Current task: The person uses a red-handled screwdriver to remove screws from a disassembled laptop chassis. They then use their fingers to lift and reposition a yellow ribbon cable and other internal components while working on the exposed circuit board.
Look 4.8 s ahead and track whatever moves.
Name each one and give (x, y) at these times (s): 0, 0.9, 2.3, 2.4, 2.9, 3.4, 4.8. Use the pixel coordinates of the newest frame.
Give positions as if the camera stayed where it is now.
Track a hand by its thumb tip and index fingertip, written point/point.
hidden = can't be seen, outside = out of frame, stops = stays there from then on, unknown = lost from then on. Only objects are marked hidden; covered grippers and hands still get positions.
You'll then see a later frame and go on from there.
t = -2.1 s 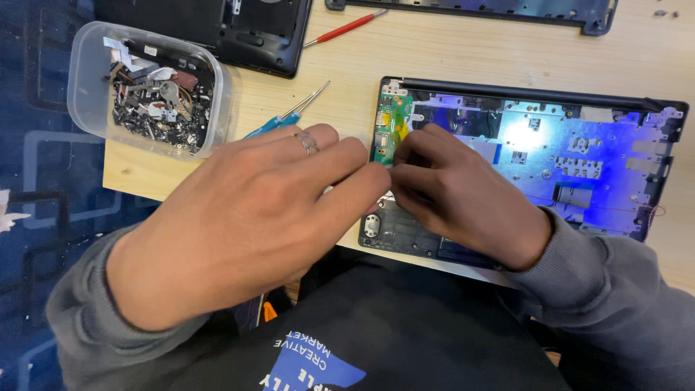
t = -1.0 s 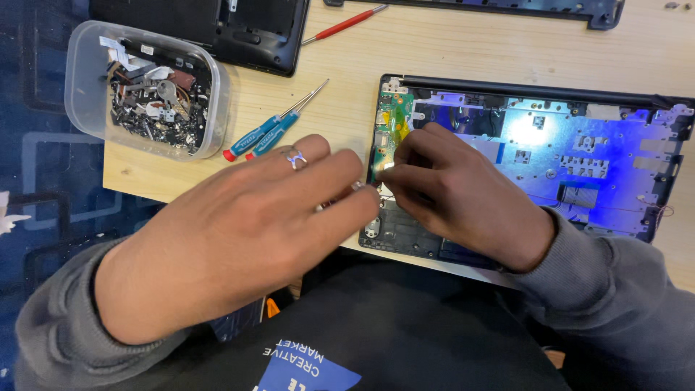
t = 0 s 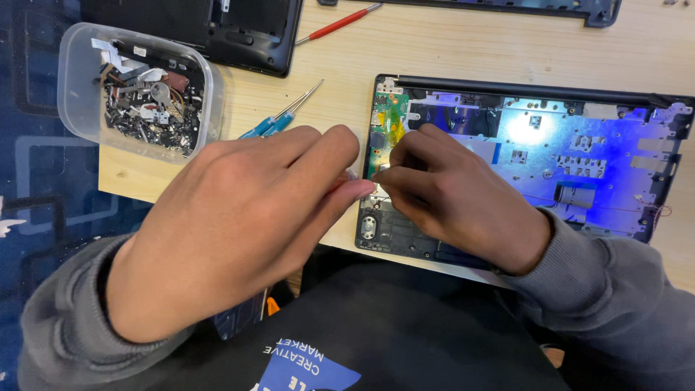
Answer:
left hand: (364, 186)/(323, 182) (362, 184)/(324, 176) (330, 201)/(358, 200) (387, 217)/(358, 172) (378, 167)/(413, 104) (361, 181)/(396, 159) (332, 208)/(373, 190)
right hand: (381, 190)/(381, 188) (381, 190)/(381, 186) (387, 190)/(393, 193) (383, 203)/(379, 189) (390, 191)/(399, 194) (394, 195)/(375, 182) (391, 189)/(402, 185)

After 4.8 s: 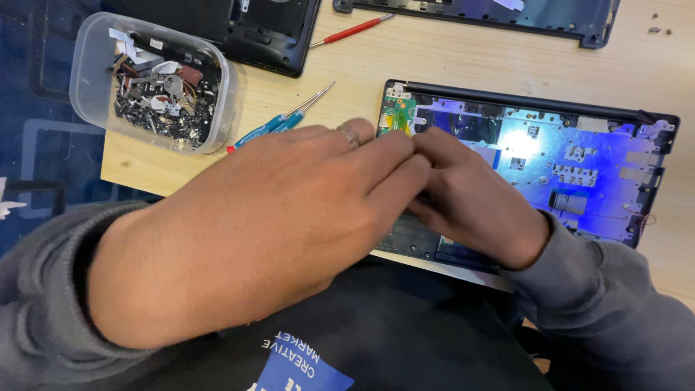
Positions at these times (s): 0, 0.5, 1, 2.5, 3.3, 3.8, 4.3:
left hand: (344, 199)/(384, 182) (401, 205)/(374, 145) (371, 193)/(375, 206) (336, 230)/(348, 249) (341, 204)/(357, 201) (330, 220)/(347, 250) (349, 210)/(367, 197)
right hand: (396, 188)/(406, 184) (389, 197)/(395, 189) (390, 193)/(401, 192) (385, 191)/(378, 183) (392, 191)/(394, 188) (390, 190)/(389, 187) (391, 188)/(400, 188)

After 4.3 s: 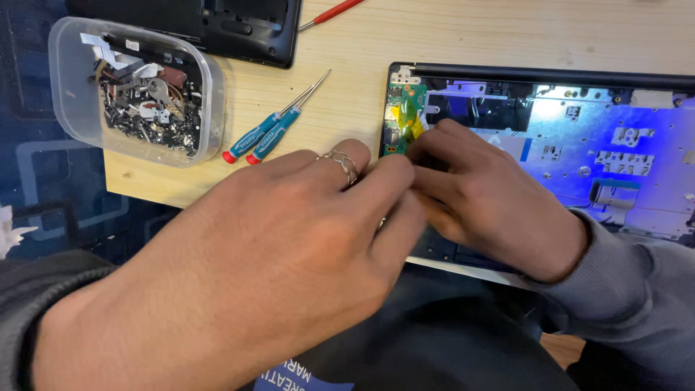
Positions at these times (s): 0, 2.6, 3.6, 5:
large red-handled screwdriver with clear collar: hidden outside (378, 166) (366, 198)
left hand: (352, 231)/(372, 216) outside (391, 208)/(395, 184) (353, 200)/(398, 198)
right hand: (402, 193)/(412, 189) (429, 167)/(414, 148) (443, 187)/(443, 163) (384, 193)/(390, 186)

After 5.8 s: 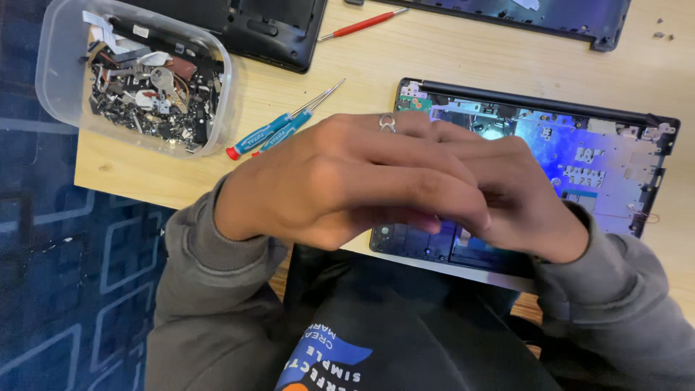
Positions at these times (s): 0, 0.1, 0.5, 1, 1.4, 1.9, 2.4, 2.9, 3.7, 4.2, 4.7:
large red-handled screwdriver with clear collar: (409, 198) (407, 201) hidden hidden hidden (419, 203) (436, 75) (438, 35) (415, 32) (403, 44) (408, 48)
left hand: (445, 220)/(478, 216) (434, 207)/(479, 191) (431, 205)/(462, 195) (422, 240)/(471, 231) (449, 217)/(476, 207) (418, 209)/(451, 193) (444, 12)/(441, 29) outside outside outside/(425, 10) outside
right hand: (433, 196)/(443, 218) (426, 184)/(445, 212) (426, 222)/(412, 186) (447, 221)/(437, 201) (452, 212)/(457, 203) (417, 206)/(425, 183) (642, 91)/(635, 68) (603, 113)/(594, 96) (455, 199)/(439, 151) (422, 213)/(422, 156) (406, 219)/(416, 161)

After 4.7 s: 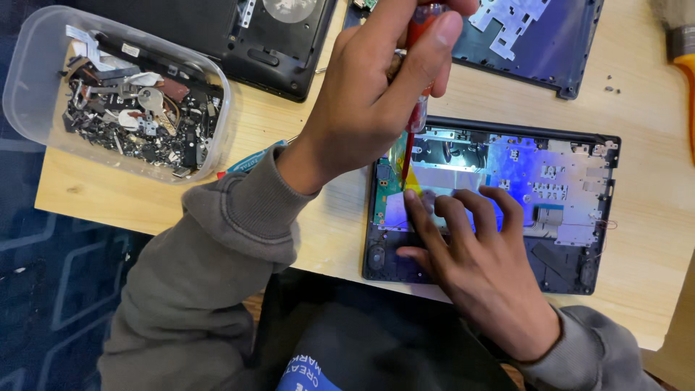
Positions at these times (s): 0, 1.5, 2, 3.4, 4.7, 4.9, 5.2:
large red-handled screwdriver with clear collar: (420, 98) (418, 106) (421, 107) (411, 99) (380, 217) (384, 231) (394, 233)
left hand: (442, 28)/(471, 17) (444, 38)/(478, 21) (450, 44)/(477, 29) (449, 50)/(483, 28) (373, 226)/(387, 191) (384, 246)/(398, 211) (388, 250)/(402, 213)
right hand: (398, 248)/(409, 193) (386, 241)/(407, 181) (390, 249)/(406, 192) (389, 248)/(381, 206) (414, 228)/(390, 203) stops

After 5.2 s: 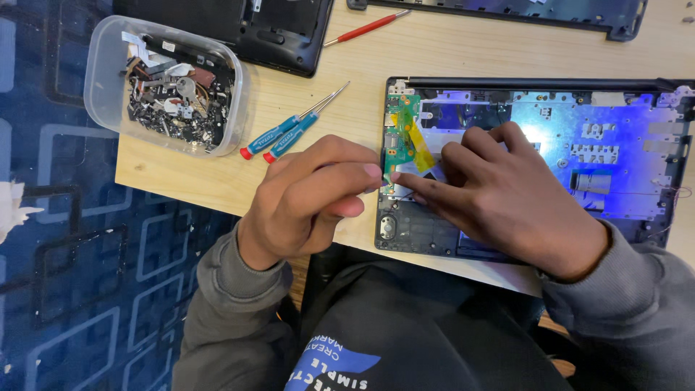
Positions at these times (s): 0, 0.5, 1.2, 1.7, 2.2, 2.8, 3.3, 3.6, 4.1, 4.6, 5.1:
large red-handled screwdriver with clear collar: (364, 189) (366, 199) (368, 212) (385, 180) (361, 201) (382, 202) (384, 172) (402, 123) (435, 39) (433, 46) (451, 81)
laptop chassis with exposed metal plate and circuit board: (532, 172) (532, 172) (532, 172) (532, 172) (532, 172) (532, 172) (532, 172) (532, 172) (520, 184) (509, 182) (514, 186)
left hand: (355, 205)/(373, 170) (363, 203)/(378, 173) (411, 217)/(368, 202) (398, 186)/(352, 191) (391, 200)/(330, 209) (374, 199)/(390, 187) (386, 175)/(344, 166) unknown
right hand: (424, 196)/(395, 168) (425, 195)/(395, 167) (421, 195)/(400, 172) (427, 200)/(401, 172) (427, 199)/(403, 175) (432, 194)/(408, 174) (434, 204)/(400, 170) (491, 151)/(491, 128) (618, 130)/(617, 113) (657, 110)/(663, 112) (645, 114)/(669, 131)

